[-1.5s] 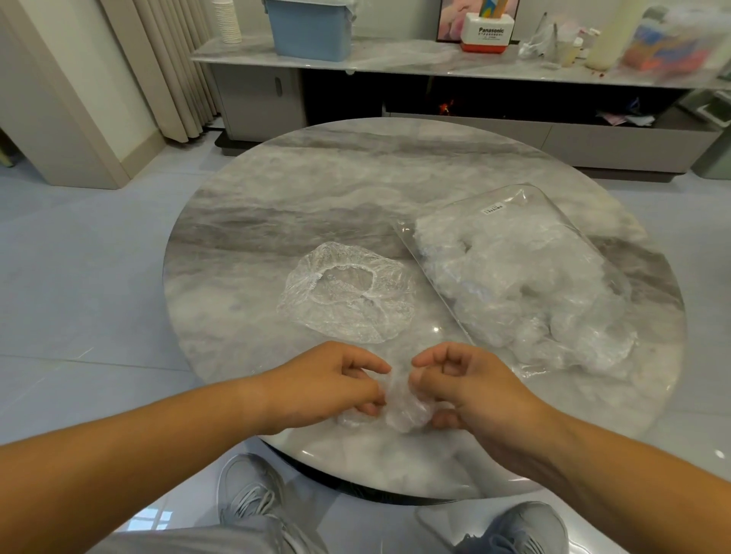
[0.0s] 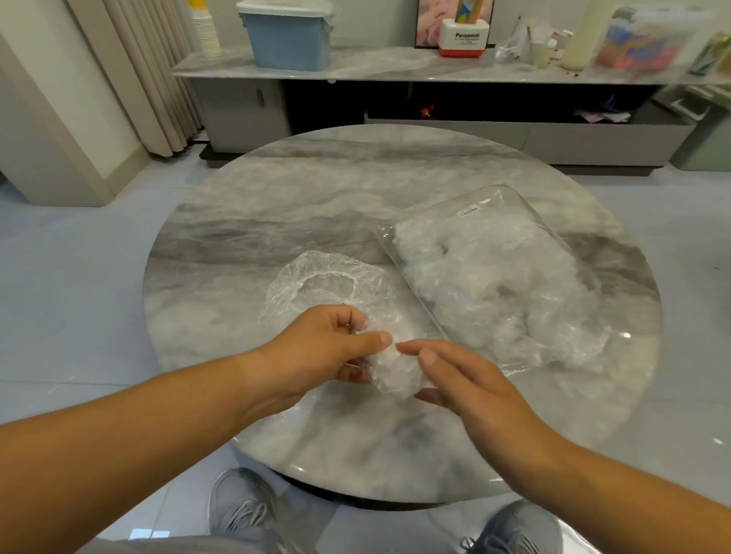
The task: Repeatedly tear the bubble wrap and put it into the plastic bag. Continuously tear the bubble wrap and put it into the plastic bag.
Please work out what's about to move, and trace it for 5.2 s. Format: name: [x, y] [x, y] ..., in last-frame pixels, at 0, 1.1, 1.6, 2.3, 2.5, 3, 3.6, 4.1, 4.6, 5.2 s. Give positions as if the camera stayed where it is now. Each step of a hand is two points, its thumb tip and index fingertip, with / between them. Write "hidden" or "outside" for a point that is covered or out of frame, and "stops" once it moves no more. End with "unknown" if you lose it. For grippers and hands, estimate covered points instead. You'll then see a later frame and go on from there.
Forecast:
clear plastic elastic cover: [392, 359] [549, 320] hidden hidden hidden hidden hidden hidden hidden hidden
clear plastic elastic cover: [324, 290] [324, 290] [324, 290] [324, 290] [324, 290] [324, 290] [324, 290] [324, 290] [328, 293] [336, 330]
clear plastic bag of wraps: [496, 278] [515, 268] [495, 264] [485, 265] [485, 266] [477, 262] [488, 264] [485, 264] stops
left hand: [392, 341]/[379, 341] [567, 343]/[542, 280] [559, 334]/[536, 272] [544, 341]/[532, 283] [545, 343]/[527, 278] [539, 341]/[520, 281] [534, 344]/[517, 282] [517, 354]/[511, 290] [358, 334]/[345, 328] [311, 428]/[331, 394]
right hand: [417, 348]/[393, 349] [654, 290]/[552, 298] [617, 242]/[501, 263] [592, 230]/[504, 254] [588, 247]/[515, 268] [585, 210]/[476, 247] [582, 233]/[505, 261] [596, 239]/[508, 267] [409, 328]/[378, 337] [367, 409]/[361, 414]

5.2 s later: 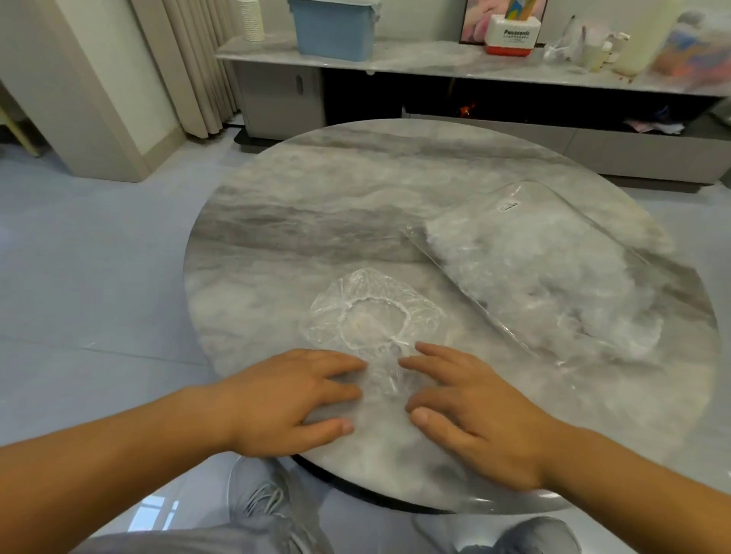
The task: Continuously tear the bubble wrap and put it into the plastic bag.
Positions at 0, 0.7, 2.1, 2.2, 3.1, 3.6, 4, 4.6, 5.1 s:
clear plastic elastic cover: [375, 326] [387, 346] [387, 345] [390, 363] [368, 367] [366, 371] [396, 368] [411, 370] [385, 372]
left hand: [351, 423]/[368, 391] [355, 354]/[372, 353] [357, 287]/[371, 313] [356, 291]/[366, 325] [376, 328]/[342, 327] [371, 357]/[330, 348] [399, 331]/[393, 352] [412, 346]/[407, 368] [403, 347]/[395, 365]
right hand: [417, 412]/[399, 415] [440, 360]/[412, 375] [432, 297]/[413, 330] [435, 307]/[416, 346] [406, 407]/[395, 403] [400, 424]/[385, 382] [397, 436]/[377, 396] [425, 353]/[448, 373] [395, 425]/[375, 385]

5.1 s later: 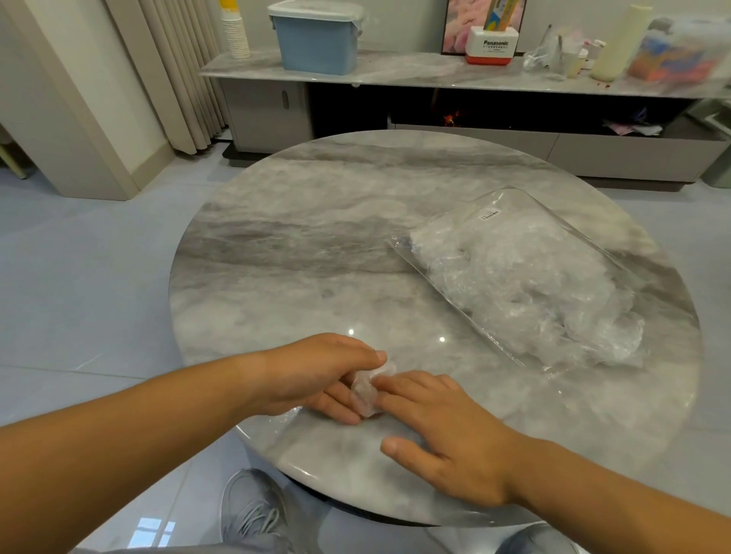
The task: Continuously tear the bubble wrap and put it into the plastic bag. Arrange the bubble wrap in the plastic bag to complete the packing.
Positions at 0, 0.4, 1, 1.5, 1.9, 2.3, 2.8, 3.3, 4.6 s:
clear plastic elastic cover: [370, 387] [368, 388] [525, 312] [647, 340] [600, 330] hidden hidden hidden hidden
clear plastic bag of wraps: [523, 282] [523, 282] [523, 282] [522, 272] [521, 273] [507, 283] [508, 291] [500, 292] [498, 279]
left hand: [388, 361]/[382, 378] [392, 376]/[369, 357] [503, 293]/[496, 301] [637, 361]/[606, 324] [616, 359]/[592, 291] [574, 397]/[567, 316] [525, 429]/[541, 340] [494, 426]/[481, 398] [517, 427]/[521, 354]
right hand: [381, 441]/[362, 400] [370, 457]/[356, 398] [569, 309]/[532, 311] outside/[660, 338] [700, 277]/[580, 296] [646, 288]/[584, 313] [702, 291]/[650, 328] [655, 334]/[600, 341] [580, 430]/[546, 399]

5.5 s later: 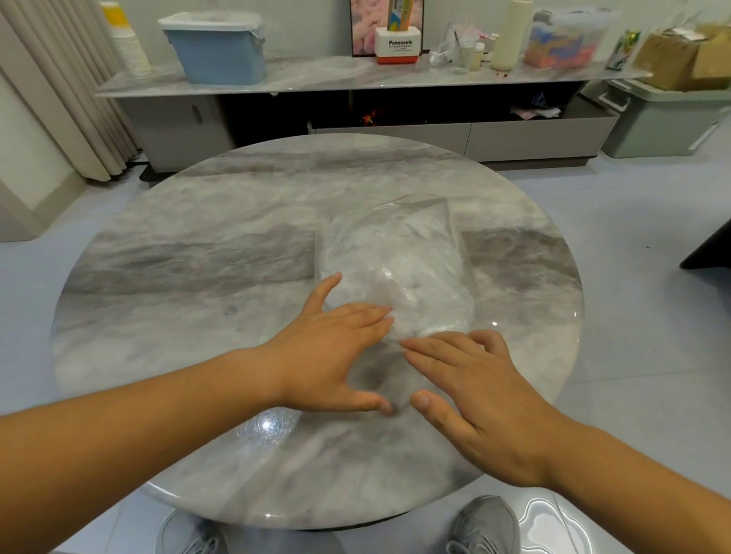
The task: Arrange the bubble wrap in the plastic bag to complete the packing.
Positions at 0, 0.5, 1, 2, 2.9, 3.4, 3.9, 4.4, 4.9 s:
clear plastic bag of wraps: [395, 276] [394, 279] [392, 276] [397, 285] [400, 287] [395, 290] [396, 291] [398, 297] [401, 298]
left hand: [394, 401]/[397, 318] [377, 342]/[397, 328] [367, 321]/[387, 317] [381, 350]/[401, 341] [371, 330]/[380, 332] [372, 338]/[388, 337] [371, 345]/[392, 341] [371, 338]/[381, 349] [352, 372]/[360, 380]
right hand: [413, 387]/[398, 356] [425, 403]/[438, 391] [419, 412]/[431, 381] [434, 354]/[421, 342] [410, 369]/[406, 358] [429, 404]/[421, 383] [413, 424]/[425, 391] [427, 356]/[435, 381] [437, 398]/[421, 360]

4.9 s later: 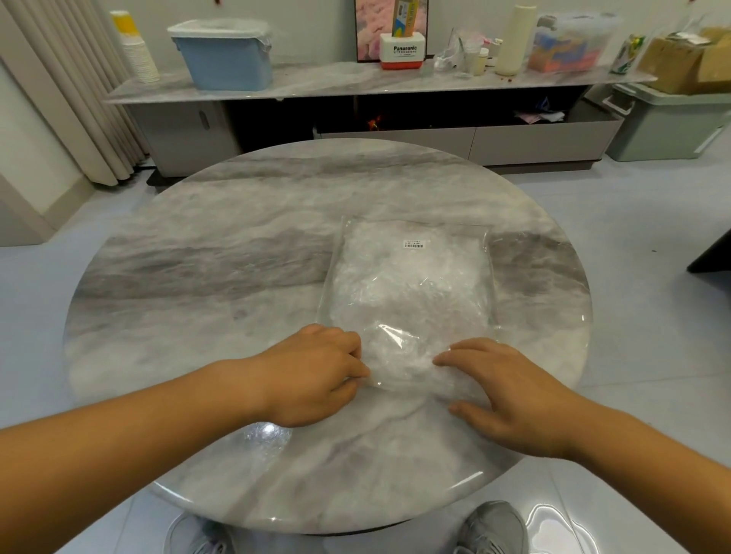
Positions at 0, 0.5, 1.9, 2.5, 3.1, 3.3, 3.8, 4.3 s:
clear plastic bag of wraps: [411, 303] [406, 302] [398, 291] [397, 292] [409, 293] stops
left hand: [362, 376]/[370, 384] [356, 371]/[395, 372] [355, 364]/[353, 366] [341, 355]/[349, 344] [322, 366]/[329, 351] [309, 349]/[314, 348] [334, 348]/[323, 337] [343, 343]/[322, 342]
right hand: [448, 403]/[431, 364] [440, 392]/[431, 401] [446, 383]/[430, 380] [458, 366]/[458, 374] [471, 352]/[477, 359] [476, 356]/[481, 364] [478, 337]/[488, 356] [473, 335]/[481, 352]

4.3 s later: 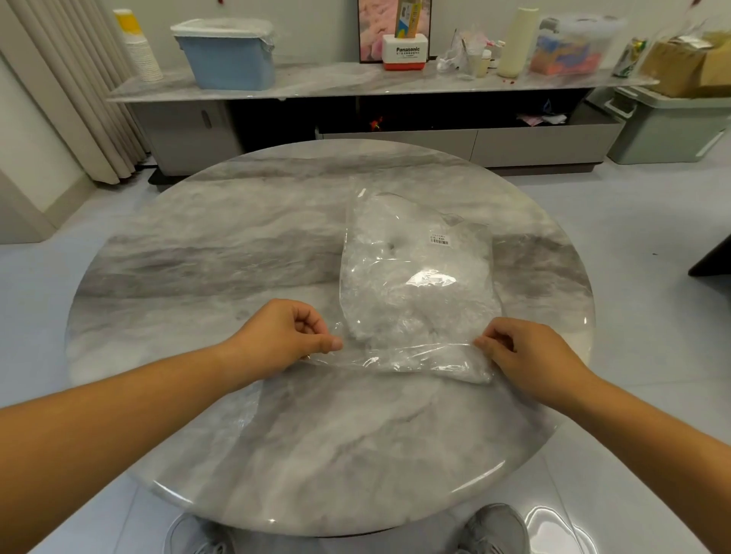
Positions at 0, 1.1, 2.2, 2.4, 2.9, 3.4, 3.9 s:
clear plastic bag of wraps: [417, 290] [413, 290] [409, 287] [408, 288] [412, 290] [408, 296] [339, 254]
left hand: [346, 344]/[325, 344] [356, 338]/[330, 326] [354, 428]/[363, 355] [351, 435]/[365, 357] [338, 422]/[357, 357] [342, 354]/[316, 324] [278, 308]/[260, 291]
right hand: [476, 338]/[484, 355] [431, 405]/[416, 364] [471, 406]/[459, 349] [467, 406]/[455, 349] [489, 404]/[475, 351] [473, 344]/[472, 328] [408, 294]/[399, 266]

